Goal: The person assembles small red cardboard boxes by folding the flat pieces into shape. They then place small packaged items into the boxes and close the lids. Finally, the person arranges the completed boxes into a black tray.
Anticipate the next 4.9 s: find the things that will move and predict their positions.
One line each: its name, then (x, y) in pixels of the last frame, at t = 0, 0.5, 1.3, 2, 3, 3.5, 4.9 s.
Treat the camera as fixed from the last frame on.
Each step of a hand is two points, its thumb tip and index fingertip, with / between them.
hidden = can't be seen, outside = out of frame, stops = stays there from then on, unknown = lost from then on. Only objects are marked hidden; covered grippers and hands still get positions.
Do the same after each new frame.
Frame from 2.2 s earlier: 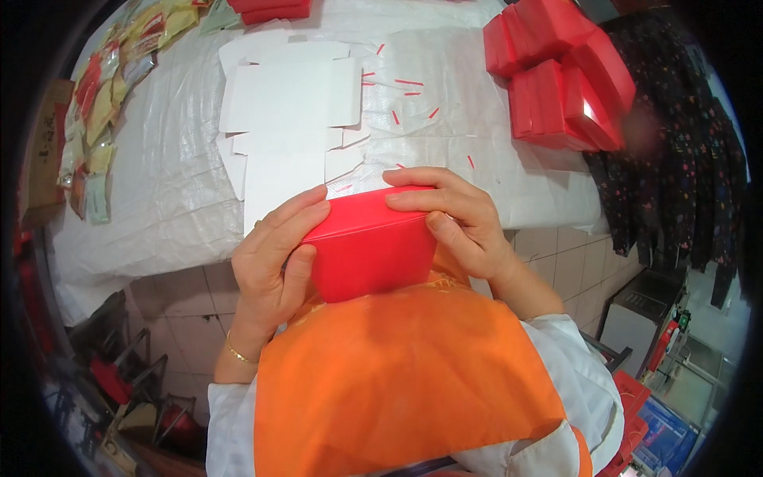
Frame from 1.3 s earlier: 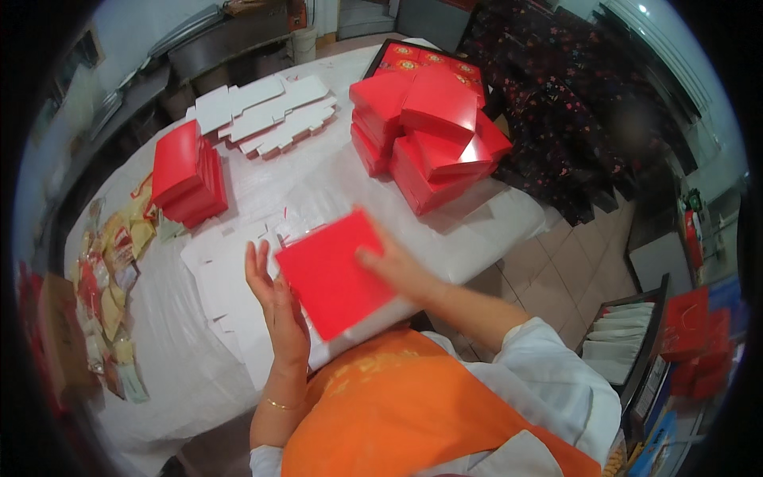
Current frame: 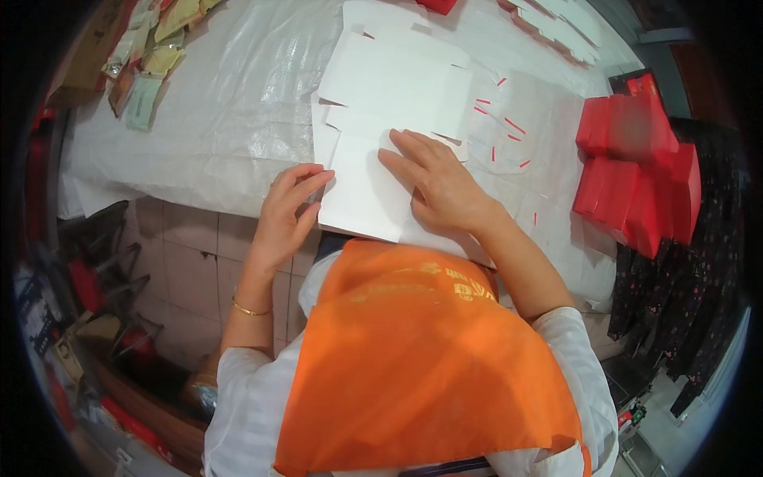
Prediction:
red and white folding box: (391, 134) (402, 114) (408, 116) (405, 107) (409, 134) (420, 154) (419, 203)
left hand: (314, 206)/(331, 176) (349, 185)/(360, 165) (371, 186)/(373, 162) (362, 167)/(373, 128) (365, 138)/(371, 120) (372, 151)/(384, 115) (416, 223)/(420, 207)
right hand: (423, 190)/(389, 155) (446, 187)/(417, 161) (402, 187)/(409, 187) (458, 188)/(456, 177) (465, 180)/(452, 165) (474, 182)/(481, 156) (470, 226)/(469, 218)

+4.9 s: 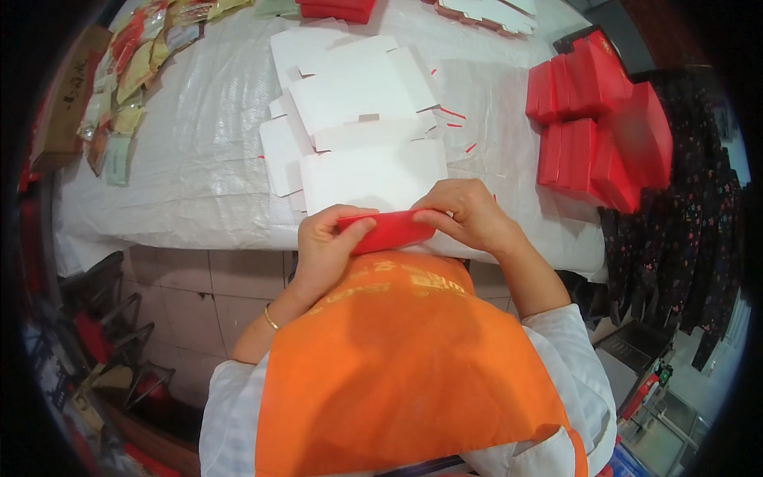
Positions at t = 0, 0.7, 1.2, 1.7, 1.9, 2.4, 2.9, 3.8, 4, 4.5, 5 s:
left hand: (368, 228)/(369, 211) (361, 193)/(361, 187) (361, 194)/(366, 186) (366, 207)/(362, 187) (364, 206)/(363, 183) (356, 205)/(373, 201) unknown
right hand: (417, 219)/(417, 212) (385, 145)/(386, 139) (400, 169)/(377, 158) (406, 182)/(392, 174) (407, 184)/(396, 175) (407, 181)/(399, 172) (404, 179)/(398, 169) (406, 190)/(401, 182) (408, 193)/(402, 187) (402, 192)/(387, 184) (409, 198)/(388, 195)

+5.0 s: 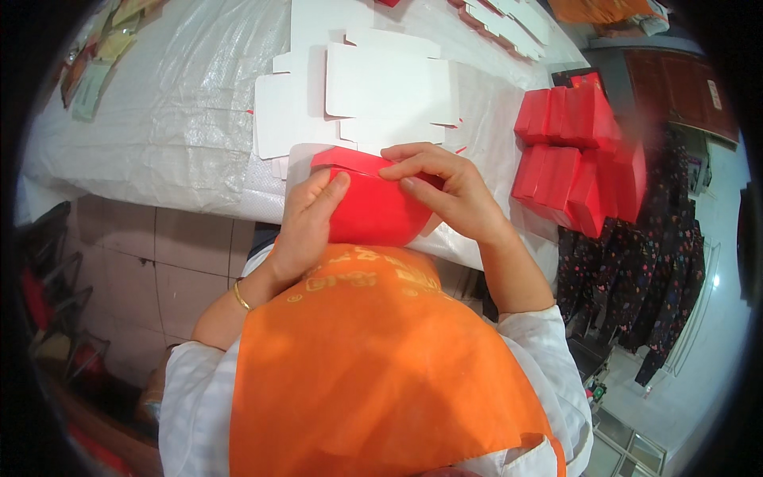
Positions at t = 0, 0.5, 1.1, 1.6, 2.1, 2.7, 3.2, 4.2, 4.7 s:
red and white folding box: (374, 200) (377, 135) (381, 176) (386, 203) (384, 204) (388, 209) (394, 218) (401, 222) (392, 225)
left hand: (342, 175)/(367, 181) (296, 130)/(290, 94) (327, 155)/(335, 128) (325, 130)/(321, 165) (355, 127)/(349, 106) (369, 137)/(377, 143) (386, 148)/(393, 150) (397, 175)/(406, 135) (385, 201)/(394, 128)
right hand: (407, 185)/(388, 178) (424, 152)/(422, 90) (441, 147)/(427, 121) (452, 152)/(442, 160) (437, 154)/(442, 131) (445, 160)/(416, 153) (449, 180)/(427, 162) (445, 196)/(432, 177) (437, 201)/(416, 177)

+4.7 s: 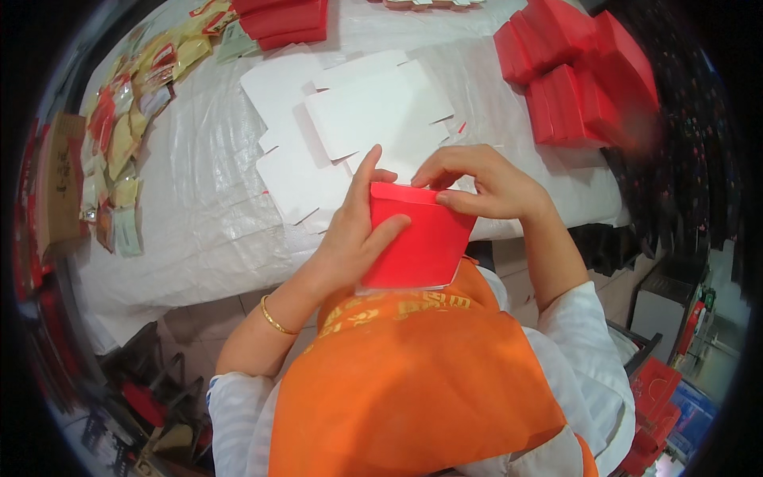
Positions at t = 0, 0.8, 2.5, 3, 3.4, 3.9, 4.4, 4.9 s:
red and white folding box: (416, 235) (408, 240) (221, 206) (99, 268) (100, 224) (130, 177) (130, 173) (144, 227)
pale green snack packet: (128, 233) (128, 233) (128, 233) (128, 233) (128, 233) (128, 233) (225, 210) (226, 216)
yellow snack packet: hidden hidden (188, 53) (187, 104) (212, 103) stops
red snack packet: (101, 118) (101, 118) (101, 118) (101, 118) (102, 120) (134, 117) (149, 104) (149, 104)
left hand: (401, 216)/(377, 151) (383, 225)/(358, 157) (219, 233)/(211, 228) (98, 282)/(101, 274) (94, 240)/(99, 228) (120, 196)/(124, 185) (123, 191)/(124, 187) (143, 243)/(131, 247)
right hand: (446, 195)/(418, 183) (436, 193)/(379, 184) (204, 69)/(196, 42) (197, 74)/(206, 55) (124, 116)/(117, 106) (175, 106)/(164, 96) (251, 250)/(203, 235) (233, 232)/(201, 198)

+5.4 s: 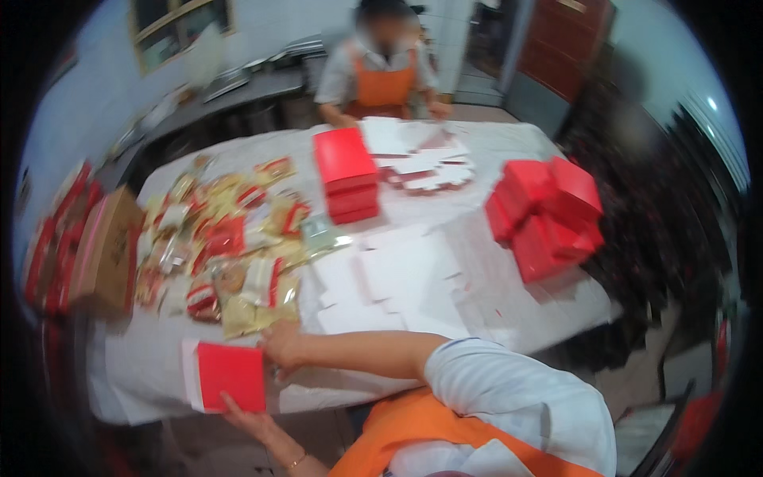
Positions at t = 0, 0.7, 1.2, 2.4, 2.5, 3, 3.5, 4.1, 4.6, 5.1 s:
red and white folding box: (228, 377) (249, 360) (450, 353) (457, 358) (459, 355) (466, 358) (469, 359) (469, 361) (463, 366) (468, 362)
pale green snack packet: (277, 367) (316, 311) (440, 302) hidden hidden hidden hidden hidden hidden hidden
left hand: (222, 389)/(217, 380) (244, 373)/(231, 362) (438, 355)/(420, 335) (441, 361)/(422, 331) (443, 355)/(417, 323) (435, 346)/(436, 338) (441, 350)/(440, 350) (441, 343)/(431, 351) (427, 343)/(423, 345) (438, 343)/(445, 334)
right hand: (285, 380)/(269, 350) (348, 332)/(327, 297) (479, 303)/(463, 285) (500, 317)/(506, 292) (495, 329)/(496, 306) (498, 331)/(485, 338) (502, 323)/(491, 335) (509, 323)/(497, 340) (492, 326)/(477, 329) (493, 333)/(483, 330)

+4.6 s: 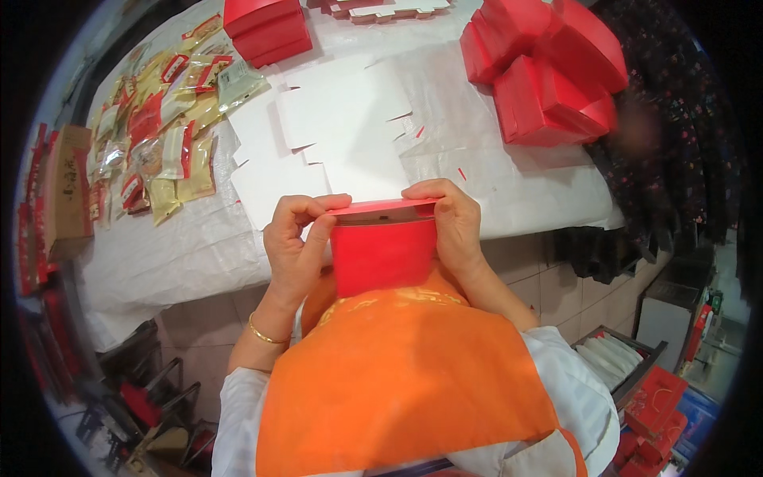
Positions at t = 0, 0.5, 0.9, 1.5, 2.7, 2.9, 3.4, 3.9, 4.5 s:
red and white folding box: (343, 122) (343, 122) (343, 122) (343, 122) (343, 122) (343, 122) (340, 135) (337, 172) (336, 148)
left hand: (328, 213)/(326, 214) (340, 215)/(355, 200) (338, 213)/(360, 205) (348, 233)/(363, 214) (339, 180)/(332, 149) (296, 202)/(288, 182) (295, 128)/(288, 126) (283, 175)/(281, 169) (311, 191)/(302, 180)
right hand: (432, 193)/(415, 194) (435, 204)/(420, 197) (440, 217)/(417, 205) (429, 232)/(405, 217) (630, 41)/(635, 36) (534, 74)/(537, 55) (390, 142)/(379, 117) (384, 188)/(355, 180) (363, 179)/(358, 167)

